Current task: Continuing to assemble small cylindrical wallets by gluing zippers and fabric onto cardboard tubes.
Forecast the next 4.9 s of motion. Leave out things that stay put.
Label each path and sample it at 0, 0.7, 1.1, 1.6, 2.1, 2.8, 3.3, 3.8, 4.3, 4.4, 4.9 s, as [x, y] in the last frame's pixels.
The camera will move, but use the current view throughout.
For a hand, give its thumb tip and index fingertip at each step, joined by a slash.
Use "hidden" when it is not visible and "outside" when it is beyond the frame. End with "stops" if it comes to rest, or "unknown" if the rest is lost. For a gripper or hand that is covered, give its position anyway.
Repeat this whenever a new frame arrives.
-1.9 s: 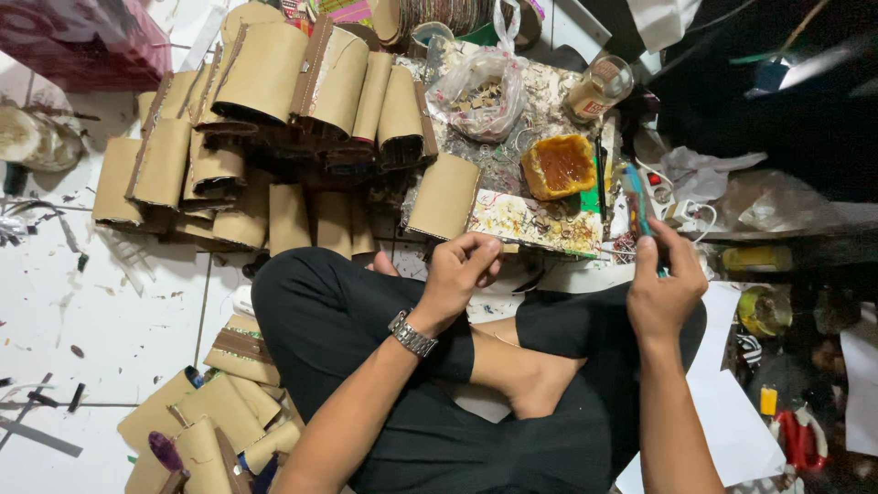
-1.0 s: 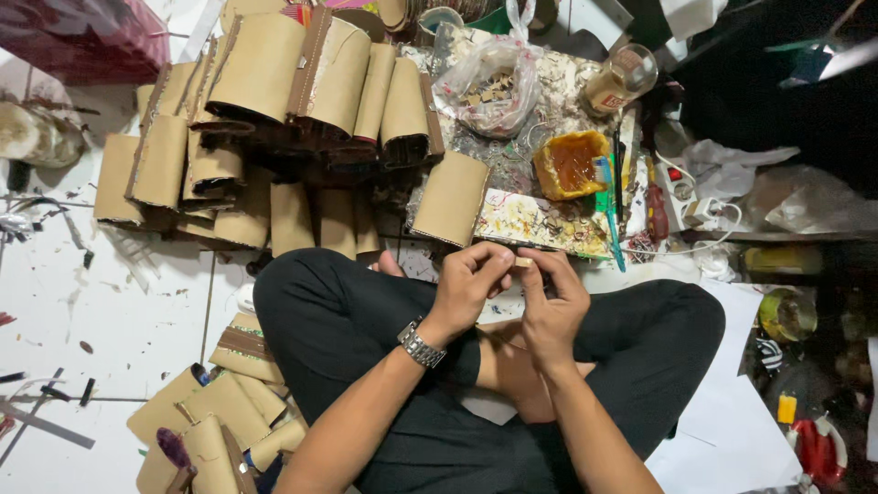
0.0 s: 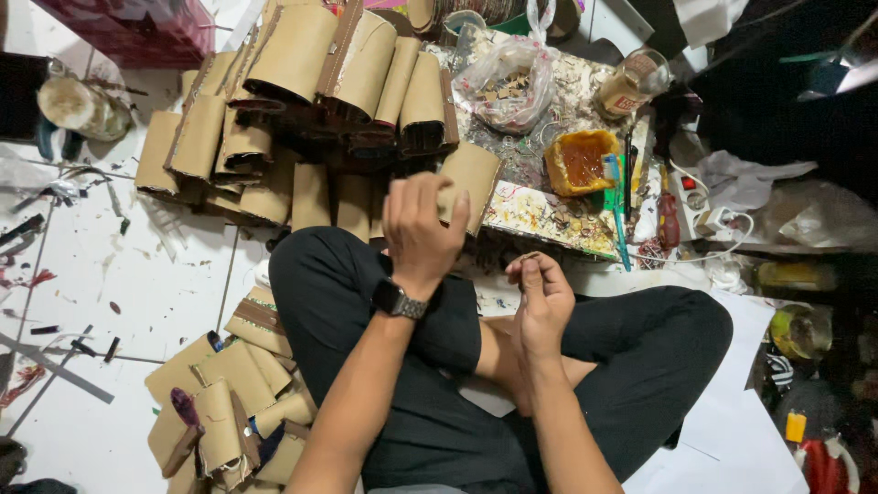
cardboard tube with dark lining: [466, 185] [526, 240] [536, 250] [529, 247] [518, 242] [526, 262] [505, 248] [469, 216] [507, 244] [518, 254] [530, 264]
small tan tab: [528, 257] hidden hidden hidden hidden hidden [592, 287] [598, 296] [610, 290] [611, 291] [557, 274]
left hand: [462, 193]/[449, 189] [540, 272]/[505, 253] [541, 280]/[524, 242] [541, 272]/[524, 201] [530, 269]/[519, 203] [541, 301]/[531, 220] [482, 248]/[505, 226] [425, 201]/[483, 187] [521, 276]/[502, 209] [529, 279]/[519, 220] [536, 272]/[534, 233]
right hand: [530, 261]/[521, 261] [563, 272]/[557, 271] [572, 261]/[562, 251] [564, 263]/[555, 257] [560, 269]/[553, 269] [562, 274]/[553, 268] [597, 287]/[587, 282] [604, 298]/[591, 293] [619, 295]/[607, 289] [615, 295]/[605, 292] [558, 278]/[552, 277]

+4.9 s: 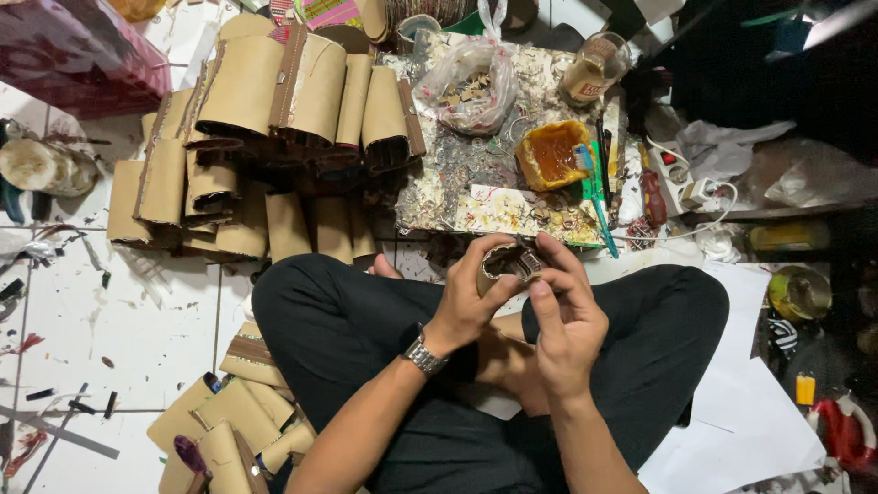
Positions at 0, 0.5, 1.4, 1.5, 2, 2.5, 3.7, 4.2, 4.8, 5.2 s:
cardboard tube with dark lining: [512, 268] [507, 269] [511, 268] [511, 267] [524, 271] [523, 271] [529, 279] stops
small tan tab: [536, 279] [516, 271] hidden hidden hidden hidden hidden hidden hidden hidden
left hand: [517, 277]/[511, 236] [494, 271]/[499, 259] [495, 270]/[505, 271] [495, 270]/[505, 276] [500, 272]/[507, 296] [502, 272]/[515, 254] [514, 282]/[525, 253] [515, 277]/[532, 251] [518, 284]/[535, 258] [507, 277]/[526, 253]
right hand: [537, 282]/[531, 282] [517, 274]/[516, 274] [511, 261]/[513, 260] [514, 261]/[515, 261] [521, 256]/[545, 266] [524, 256]/[546, 261] [531, 260]/[576, 236] [533, 262]/[577, 238] [536, 262]/[593, 231] [535, 263]/[588, 228]

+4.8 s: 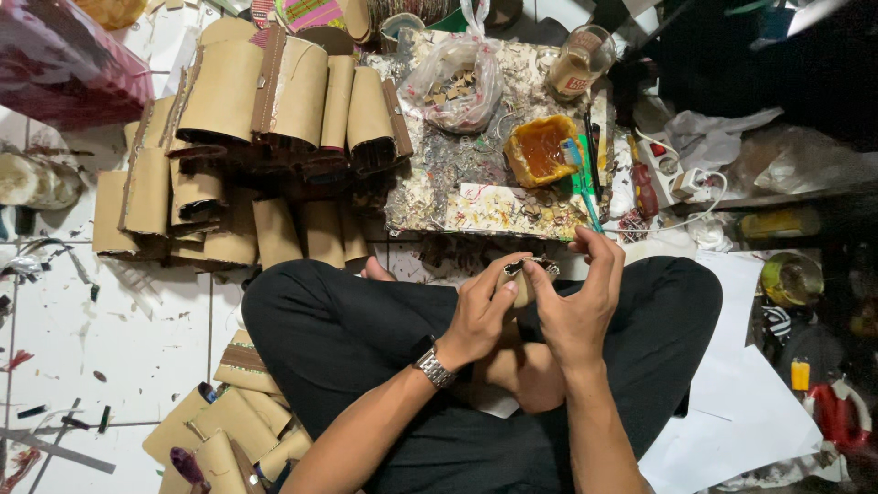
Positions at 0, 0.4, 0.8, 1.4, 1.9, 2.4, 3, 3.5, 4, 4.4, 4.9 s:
cardboard tube with dark lining: [523, 283] [517, 279] [522, 278] [526, 279] [510, 276] [510, 314] [519, 311] [533, 313] stops
left hand: [510, 283]/[526, 256] [499, 277]/[517, 252] [505, 279]/[522, 255] [511, 284]/[522, 255] [491, 281]/[505, 250] [509, 342]/[505, 279] [505, 316]/[520, 275] [526, 311]/[537, 274] [521, 302]/[534, 268] [523, 304]/[535, 274] [524, 302]/[533, 279]
right hand: [527, 260]/[582, 227] [526, 261]/[577, 225] [522, 259]/[581, 218] [527, 259]/[595, 218] [523, 264]/[562, 226] [528, 320]/[550, 281] [521, 297]/[557, 252] [536, 292]/[567, 246] [535, 289]/[570, 240] [539, 292]/[569, 235] [536, 293]/[561, 237]

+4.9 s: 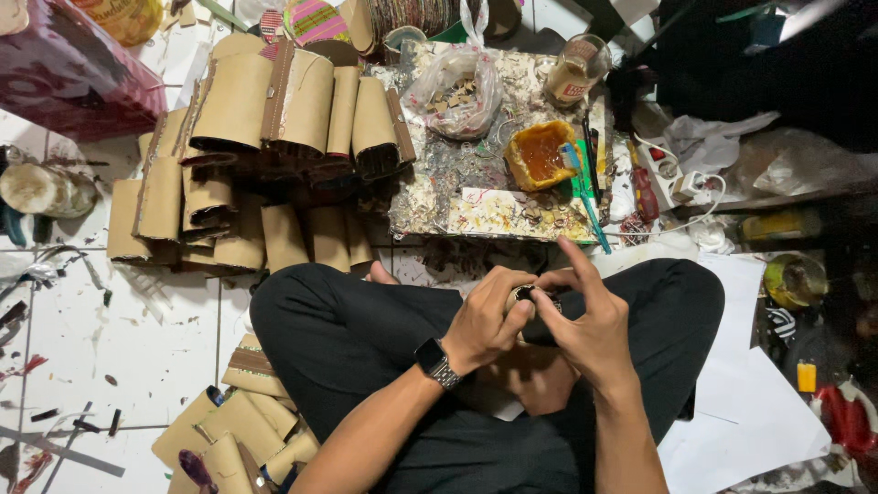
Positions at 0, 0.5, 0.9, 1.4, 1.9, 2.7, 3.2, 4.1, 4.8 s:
cardboard tube with dark lining: [534, 310] [529, 299] [506, 284] [509, 287] [518, 294] [518, 293] [523, 295] [499, 284] [521, 268]
left hand: [525, 300]/[534, 278] [515, 293]/[525, 276] [481, 275]/[498, 252] [486, 291]/[508, 256] [491, 290]/[520, 266] [490, 287]/[516, 261] [508, 300]/[526, 265] [465, 269]/[497, 247] [516, 298]/[505, 246]
right hand: [537, 291]/[560, 236] [552, 289]/[591, 234] [521, 304]/[558, 247] [526, 284]/[556, 233] [515, 278]/[548, 215] [516, 273]/[557, 207] [520, 271]/[565, 204] [541, 276]/[564, 232] [524, 305]/[539, 258]

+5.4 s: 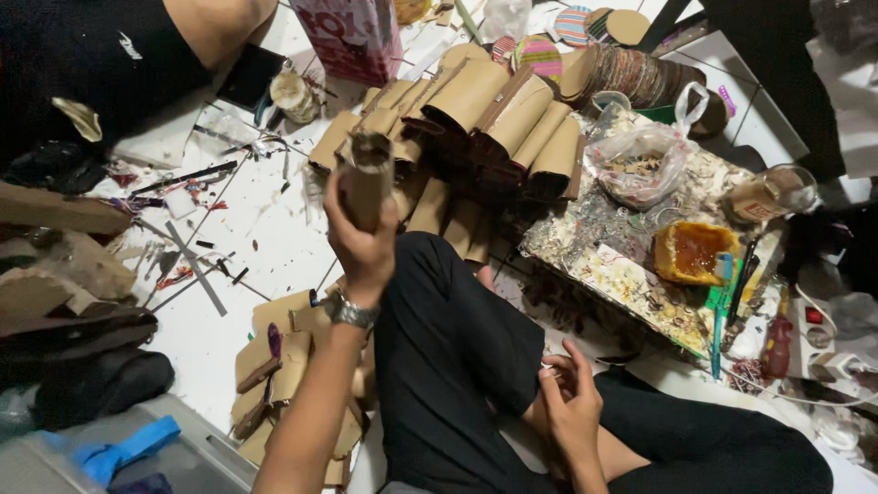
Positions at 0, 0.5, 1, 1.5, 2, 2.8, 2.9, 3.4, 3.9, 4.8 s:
cardboard tube with dark lining: [366, 181] [378, 135] [371, 129] stops
cardboard tube with green lining: [354, 299] [354, 299] [354, 299] [354, 299] [354, 299] [331, 292] [314, 280] [591, 389] [600, 420] [589, 457]
left hand: [392, 205]/[345, 173] [379, 146]/[367, 123] [357, 152]/[353, 130] [392, 288]/[379, 254] [369, 352]/[359, 326] [315, 286]/[313, 288] [304, 293]/[301, 293] [583, 479]/[589, 478] [614, 479]/[608, 406] outside/[604, 446]
right hand: [547, 371]/[565, 342] [542, 370]/[552, 346] [542, 368]/[547, 345] [572, 375]/[560, 395] [559, 377]/[555, 371] [574, 382]/[570, 375] [570, 385]/[568, 376] [611, 427]/[623, 380] [596, 455]/[628, 415] [632, 470]/[606, 449]

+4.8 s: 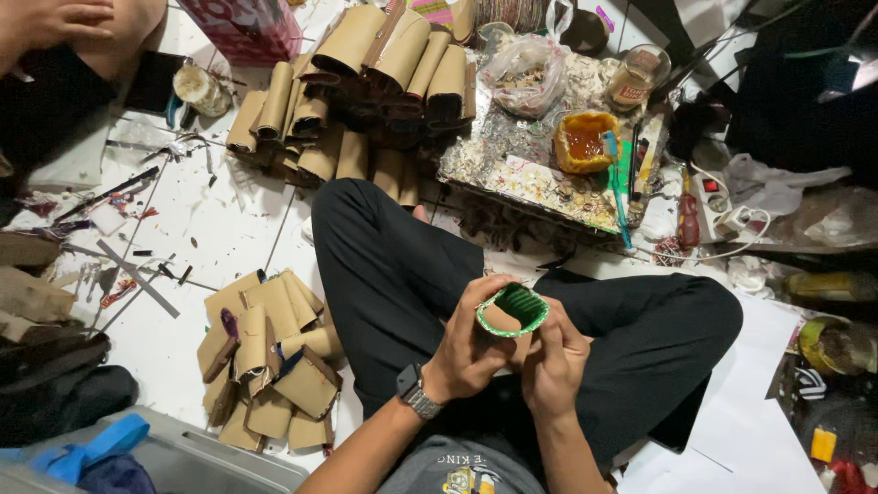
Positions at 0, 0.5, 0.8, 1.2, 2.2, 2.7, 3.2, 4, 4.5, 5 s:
blue toothbrush: [617, 189] [617, 189] [617, 189] [617, 189] [617, 189] [617, 189] [617, 189] [622, 188] [640, 184] [765, 150]
cardboard tube with green lining: [512, 316] [488, 259] [499, 193] [504, 155] [494, 147] stops
left hand: [507, 344]/[505, 284] [484, 261]/[477, 229] [495, 186]/[480, 159] [500, 143]/[499, 105] [480, 127]/[490, 123] [488, 141]/[496, 137] [527, 181]/[531, 179] [509, 166]/[509, 178] [503, 161]/[505, 169] [505, 162]/[510, 153]
right hand: [550, 316]/[528, 310] [548, 279]/[545, 269] [510, 286]/[512, 269] [497, 275]/[498, 261] [581, 193]/[593, 187] [582, 196]/[587, 192] [542, 218]/[538, 209] [614, 194]/[639, 179] [645, 195]/[644, 188] [735, 174]/[751, 154]

